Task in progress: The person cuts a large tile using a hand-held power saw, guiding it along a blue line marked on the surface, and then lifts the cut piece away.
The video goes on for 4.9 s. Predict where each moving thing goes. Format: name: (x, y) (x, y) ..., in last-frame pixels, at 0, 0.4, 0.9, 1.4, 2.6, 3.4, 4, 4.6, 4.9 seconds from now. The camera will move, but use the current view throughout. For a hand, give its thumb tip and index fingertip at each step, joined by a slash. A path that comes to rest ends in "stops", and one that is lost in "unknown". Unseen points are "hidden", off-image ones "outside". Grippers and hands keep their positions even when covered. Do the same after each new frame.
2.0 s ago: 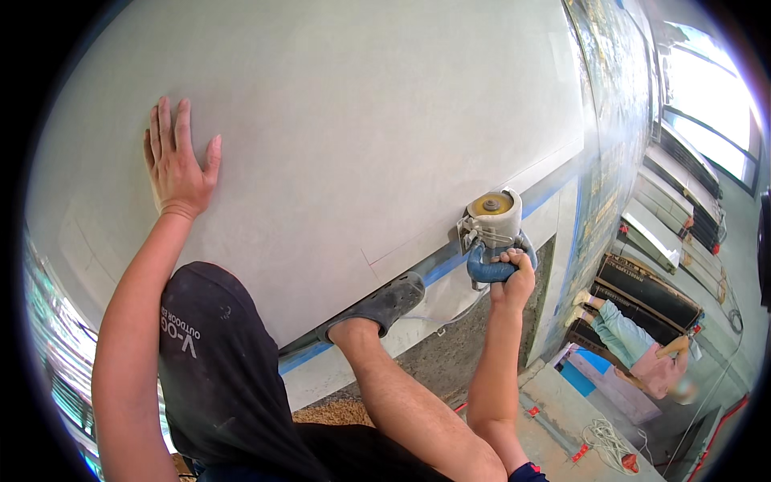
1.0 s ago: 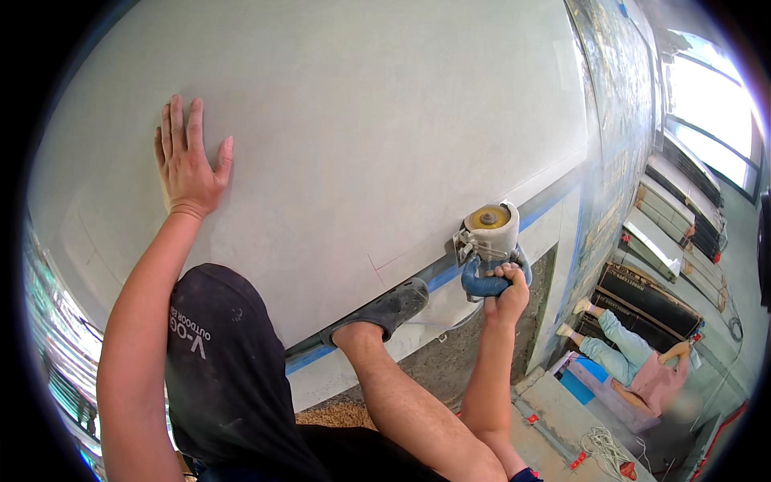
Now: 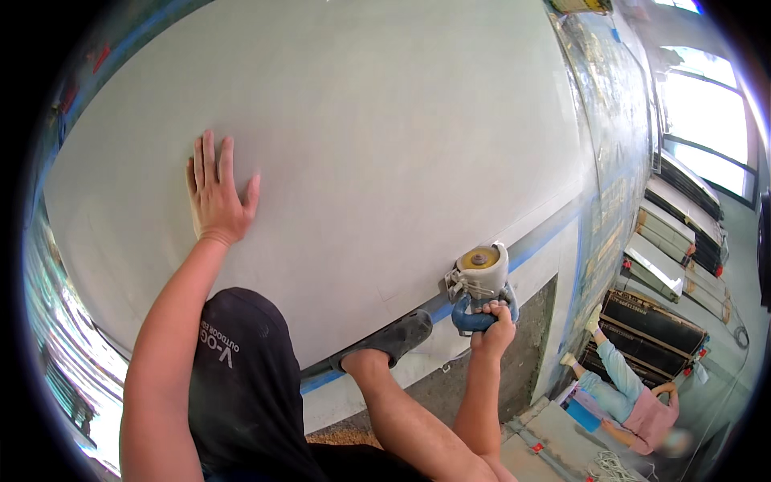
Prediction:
hand-held power saw with blue handle: (481, 286) (485, 281) (482, 295) (483, 281) (471, 287) (474, 259) stops
left hand: (249, 175)/(228, 135) (261, 167)/(240, 124) (267, 138)/(253, 101) (255, 145)/(244, 107) (218, 172)/(212, 135) stops
right hand: (495, 308)/(501, 303) (493, 302)/(498, 301) (507, 314)/(505, 312) (501, 311)/(501, 310) (483, 312)/(486, 313) (486, 278)/(486, 281) (489, 270)/(492, 270) stops

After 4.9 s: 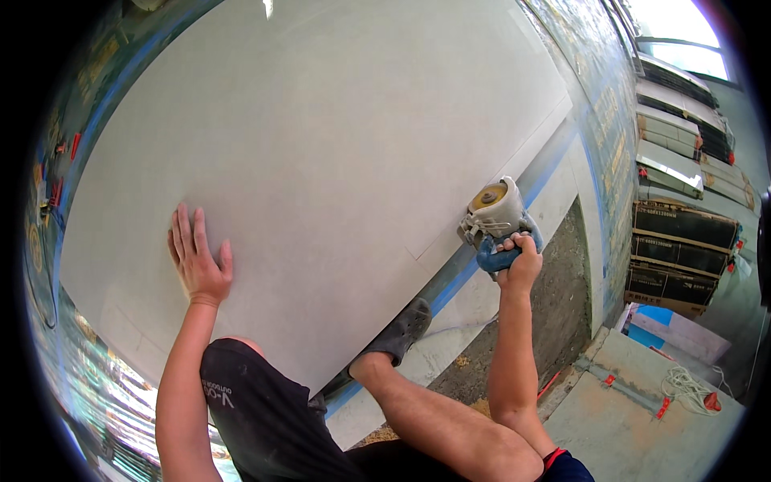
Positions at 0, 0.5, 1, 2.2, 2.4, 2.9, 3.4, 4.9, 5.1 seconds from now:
hand-held power saw with blue handle: (496, 222) (495, 224) (494, 227) (488, 232) (488, 233) (488, 235) (487, 236) (482, 242) (481, 244)
right hand: (520, 236)/(522, 236) (517, 237)/(521, 237) (516, 242)/(519, 241) (513, 248)/(517, 244) (513, 249)/(517, 246) (512, 253)/(517, 250) (511, 253)/(516, 251) (508, 258)/(514, 255) (507, 260)/(512, 257)

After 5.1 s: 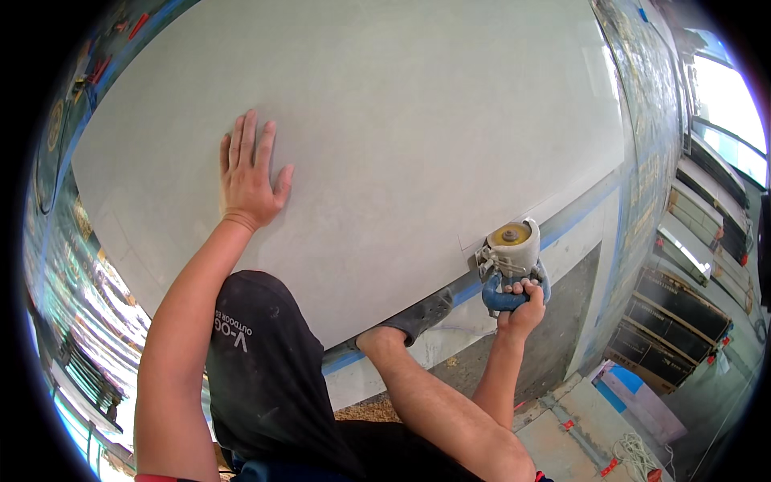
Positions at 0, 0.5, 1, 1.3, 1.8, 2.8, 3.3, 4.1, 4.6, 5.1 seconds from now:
hand-held power saw with blue handle: (512, 263) (511, 264) (508, 265) (507, 266) (504, 268) (495, 272) (491, 275) (490, 274) (504, 299) (526, 309)
right hand: (530, 284)/(534, 283) (530, 285)/(533, 283) (526, 287)/(530, 284) (524, 288)/(528, 286) (521, 289)/(526, 287) (512, 295)/(517, 293) (507, 298)/(513, 297) (507, 299)/(512, 296) (519, 329)/(524, 324) (543, 340)/(546, 328)

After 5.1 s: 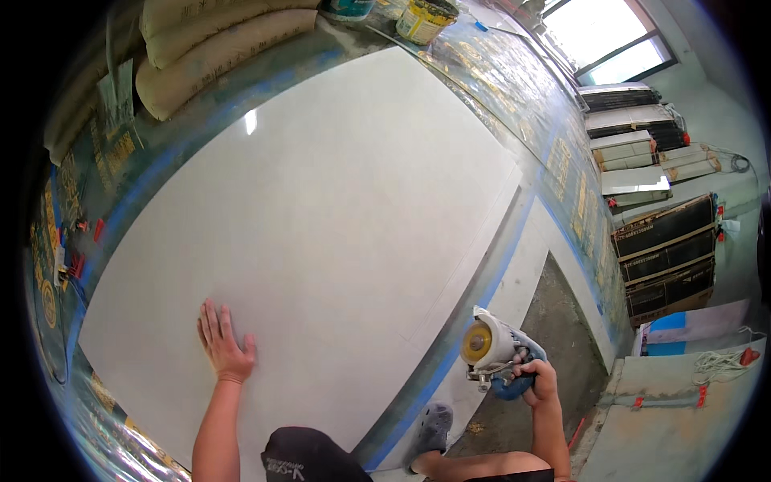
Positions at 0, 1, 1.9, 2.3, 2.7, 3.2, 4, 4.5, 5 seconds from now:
hand-held power saw with blue handle: (498, 352) (474, 347) (469, 343) (470, 341) (470, 341) (468, 340) (466, 339) stops
left hand: (244, 335)/(222, 306) (296, 427)/(273, 411) unknown
right hand: (528, 366)/(524, 356) (503, 361)/(497, 355) (499, 355)/(493, 349) (497, 354)/(492, 347) (498, 353)/(491, 346) (498, 351)/(493, 347) (494, 349)/(490, 345) stops

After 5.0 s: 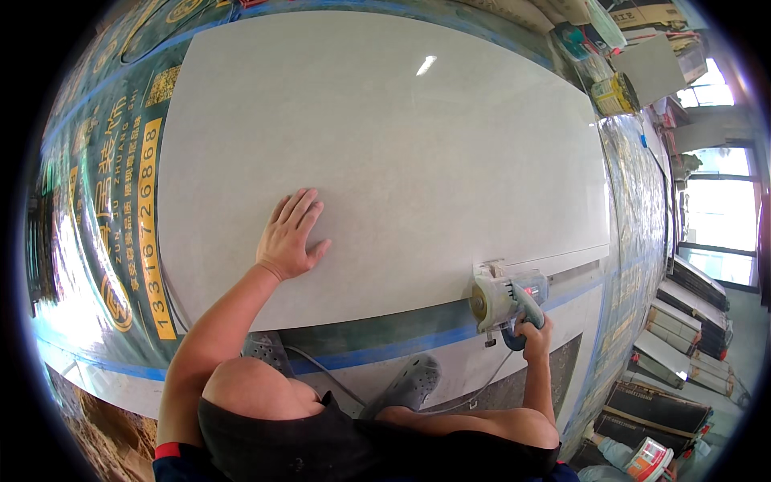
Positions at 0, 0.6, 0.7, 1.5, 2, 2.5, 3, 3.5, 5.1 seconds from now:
hand-held power saw with blue handle: (507, 300) (507, 296) (507, 296) (517, 308) (506, 294) (506, 292) (506, 291) (513, 297) (512, 335)
right hand: (523, 327)/(522, 322) (524, 323)/(522, 317) (524, 323)/(522, 317) (540, 333)/(538, 327) (525, 321)/(523, 315) (523, 320)/(522, 315) (523, 320)/(521, 315) (529, 326)/(528, 318) (544, 342)/(531, 346)

